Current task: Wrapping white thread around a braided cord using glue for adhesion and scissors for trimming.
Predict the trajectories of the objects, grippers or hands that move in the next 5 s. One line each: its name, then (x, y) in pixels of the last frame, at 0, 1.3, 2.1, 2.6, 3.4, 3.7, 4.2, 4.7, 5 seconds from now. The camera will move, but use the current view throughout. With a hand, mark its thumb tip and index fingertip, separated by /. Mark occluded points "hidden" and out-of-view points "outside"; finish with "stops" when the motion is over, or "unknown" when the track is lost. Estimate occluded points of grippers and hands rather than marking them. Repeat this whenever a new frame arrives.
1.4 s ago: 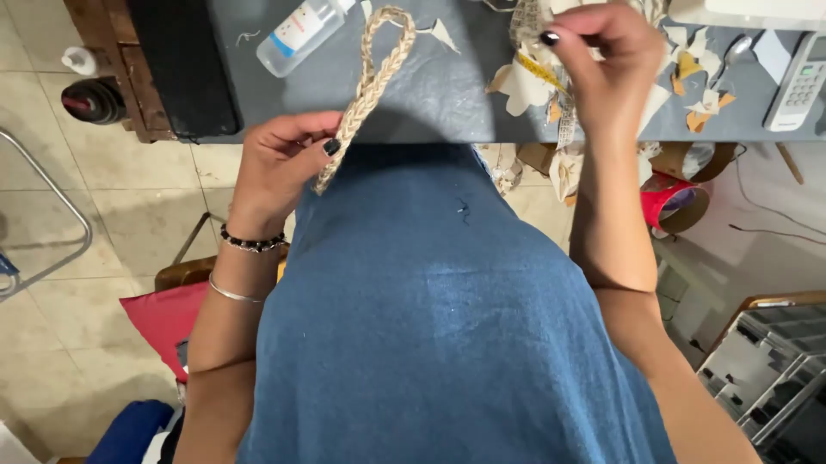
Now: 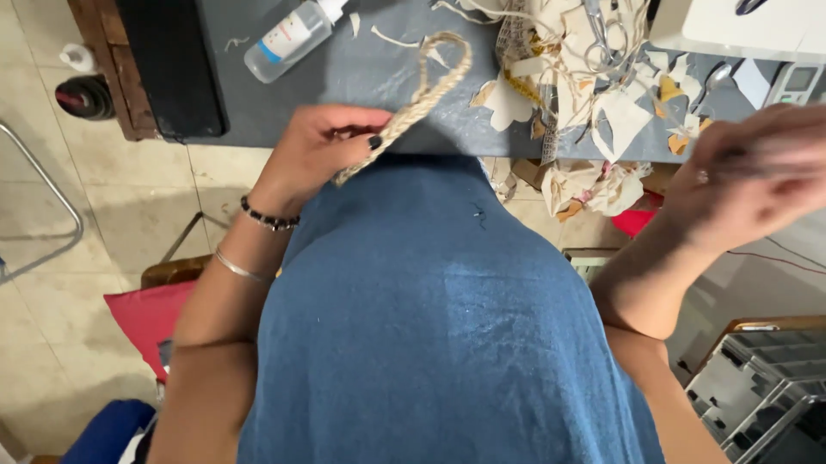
beige braided cord: (403, 119) (444, 168) (447, 172) (461, 183) (440, 122) (383, 101) (421, 157) (448, 155) (424, 88)
white thread: hidden (469, 76) (480, 152) (468, 151) (451, 113) (425, 109) (427, 124) (456, 117) (433, 111)
left hand: (375, 143)/(389, 116) (436, 173)/(430, 124) (421, 154)/(417, 173) (452, 172)/(448, 177) (409, 110)/(419, 127) (361, 97)/(372, 95) (404, 145)/(389, 160) (433, 145)/(434, 150) (410, 96)/(411, 106)
right hand: (742, 139)/(748, 165) (459, 174)/(458, 163) (455, 172)/(448, 160) (476, 130)/(471, 129) (454, 112)/(477, 106) (458, 109)/(473, 108) (449, 91)/(447, 87) (464, 89)/(462, 89) (447, 128)/(446, 133)

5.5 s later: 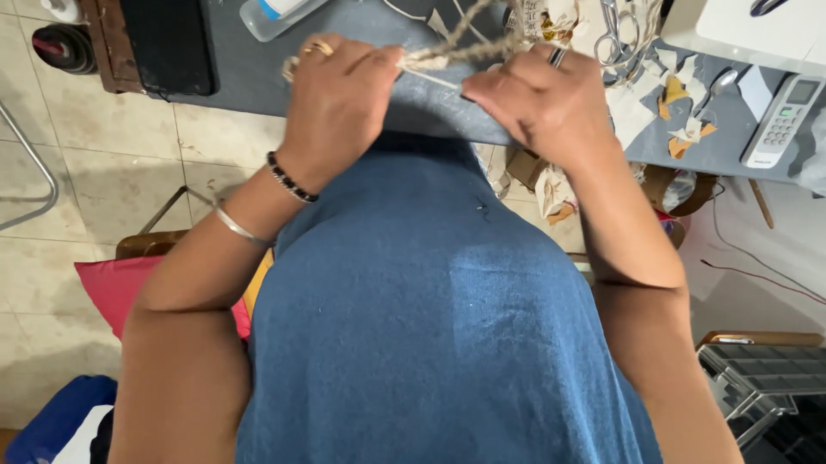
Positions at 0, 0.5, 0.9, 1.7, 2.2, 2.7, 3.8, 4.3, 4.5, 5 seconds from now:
beige braided cord: (408, 61) (392, 121) (435, 138) (419, 57) (383, 69) (402, 108) (398, 97) (425, 117) (430, 118) (432, 118)
white thread: (436, 81) (424, 100) (435, 95) (431, 88) (408, 100) (450, 32) (416, 117) (424, 107) (452, 81) (455, 88)
left hand: (396, 64)/(401, 54) (379, 108)/(361, 131) (424, 133)/(424, 137) (398, 68)/(400, 81) (366, 86)/(372, 82) (401, 113)/(388, 128) (382, 104)/(389, 97) (409, 114)/(419, 109) (414, 115)/(422, 113) (422, 124)/(422, 106)
right hand: (469, 92)/(476, 92) (451, 82)/(451, 83) (442, 53)/(439, 54) (449, 110)/(449, 106) (439, 115)/(433, 121) (413, 116)/(409, 118) (442, 117)/(440, 119) (428, 96)/(427, 88) (432, 88)/(435, 95) (441, 97)/(446, 101)

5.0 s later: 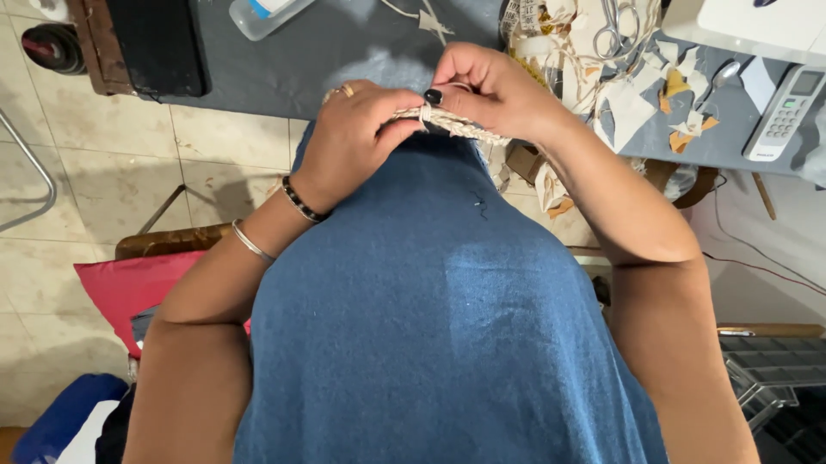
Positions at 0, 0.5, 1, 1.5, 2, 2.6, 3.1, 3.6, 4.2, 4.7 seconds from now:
beige braided cord: (429, 116) (433, 111) (435, 113) (433, 106) (424, 62) (410, 75) (405, 88) (411, 127) (381, 57) (372, 82)
white thread: (452, 85) (453, 79) (430, 100) (464, 80) (415, 33) (411, 76) (409, 86) (418, 101) (384, 83) (397, 70)
left hand: (419, 123)/(419, 103) (420, 111)/(421, 97) (424, 111)/(423, 111) (425, 114)/(427, 91) (412, 69)/(426, 70) (403, 81)/(412, 70) (410, 97)/(405, 93) (400, 122)/(398, 126) (368, 64)/(369, 72) (366, 90)/(347, 116)
right hand: (438, 94)/(443, 99) (437, 86)/(441, 90) (439, 91)/(442, 92) (441, 87)/(446, 88) (445, 73)/(435, 73) (421, 81)/(423, 79) (415, 77)/(416, 69) (434, 67)/(433, 73) (401, 93)/(394, 87) (414, 48)/(423, 45)

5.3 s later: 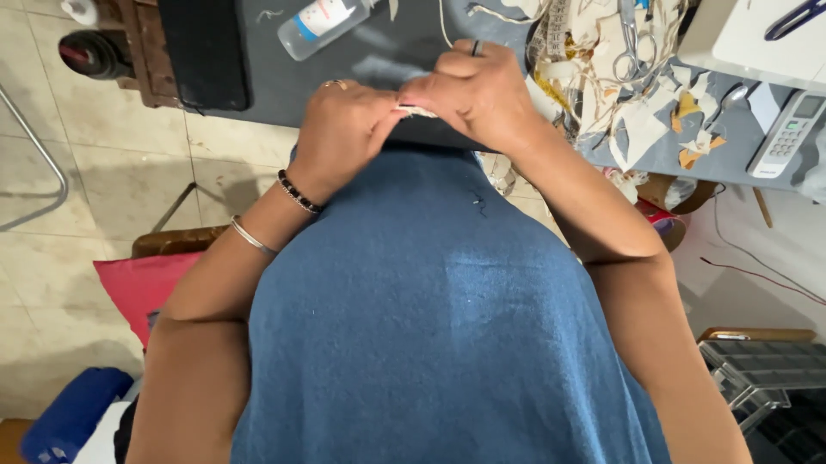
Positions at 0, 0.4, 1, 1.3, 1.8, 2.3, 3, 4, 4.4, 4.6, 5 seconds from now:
beige braided cord: (409, 111) (399, 97) (407, 102) (411, 109) (421, 107) (425, 37) (416, 69) (407, 95) (410, 102) (410, 118) (402, 53)
white thread: (443, 26) (425, 72) (428, 82) (432, 89) (429, 92) (428, 64) (416, 84) (409, 91) (432, 85) (416, 101) (427, 19)
left hand: (405, 109)/(387, 123) (396, 97)/(393, 94) (397, 104)/(392, 100) (411, 117)/(391, 112) (407, 105)/(412, 100) (410, 50)/(416, 38) (402, 76)/(407, 61) (410, 105)/(401, 106) (406, 103)/(404, 99) (403, 116)/(406, 113) (392, 63)/(401, 51)
right hand: (407, 104)/(402, 92) (408, 70)/(416, 76) (414, 79)/(422, 87) (416, 86)/(425, 91) (441, 82)/(435, 85) (432, 92)/(434, 78) (429, 92)/(422, 83) (415, 88)/(412, 85) (414, 85)/(410, 91) (426, 86)/(424, 85) (424, 66)/(422, 64)

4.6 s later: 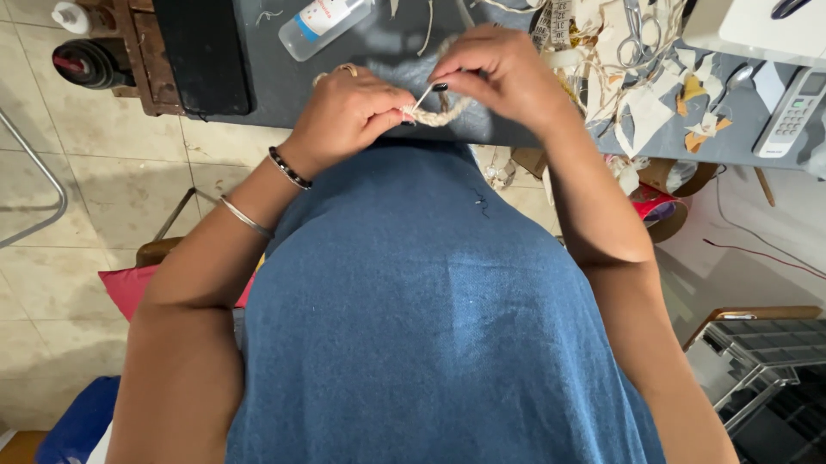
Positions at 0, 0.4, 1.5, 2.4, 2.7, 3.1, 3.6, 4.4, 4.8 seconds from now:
beige braided cord: (417, 115) (407, 49) (409, 73) (422, 89) (429, 103) (415, 14) (414, 42) (415, 63) (417, 69)
white thread: (423, 97) (430, 13) (414, 67) (425, 81) (433, 88) (424, 39) (419, 48) stops
left hand: (409, 113)/(412, 109) (398, 59)/(407, 47) (419, 76)/(393, 84) (421, 91)/(415, 83) (421, 101)/(428, 88) (401, 29)/(399, 11) (408, 48)/(413, 29) (418, 74)/(421, 62) (427, 76)/(422, 71)
right hand: (433, 82)/(431, 81) (428, 60)/(426, 59) (417, 66)/(416, 61) (426, 69)/(433, 78) (439, 71)/(438, 74) (427, 57)/(422, 50) (435, 61)/(424, 54) (425, 50)/(426, 45) (428, 58)/(430, 50)

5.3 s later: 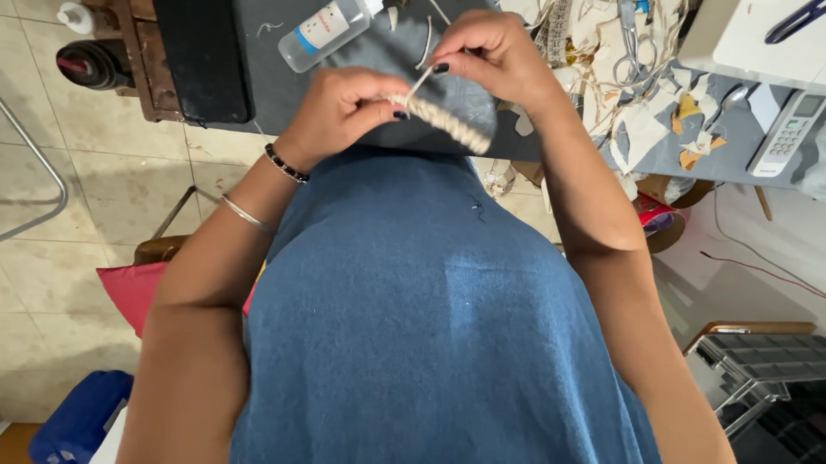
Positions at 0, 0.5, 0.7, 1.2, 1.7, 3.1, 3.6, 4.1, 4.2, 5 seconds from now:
beige braided cord: (418, 107) (404, 7) (404, 40) (400, 72) (403, 81) (417, 61) (414, 64) (416, 72) (413, 81) (415, 114)
white thread: (419, 82) (403, 49) (403, 69) (404, 35) (406, 32) (417, 81) (411, 78) (416, 85) (418, 63) (431, 39)
left hand: (402, 107)/(412, 95) (392, 28)/(398, 15) (390, 52)/(393, 33) (402, 77)/(401, 66) (407, 87)/(401, 78) (403, 75)/(421, 51) (401, 80)/(417, 45) (403, 82)/(409, 69) (406, 88)/(406, 80) (414, 115)/(394, 111)
right hand: (435, 60)/(427, 62) (408, 70)/(402, 68) (414, 82)/(411, 73) (409, 59)/(406, 54) (407, 72)/(409, 65) (430, 85)/(424, 76) (425, 91)/(415, 84) (428, 90)/(422, 84) (423, 89)/(421, 81) (411, 103)/(411, 104)

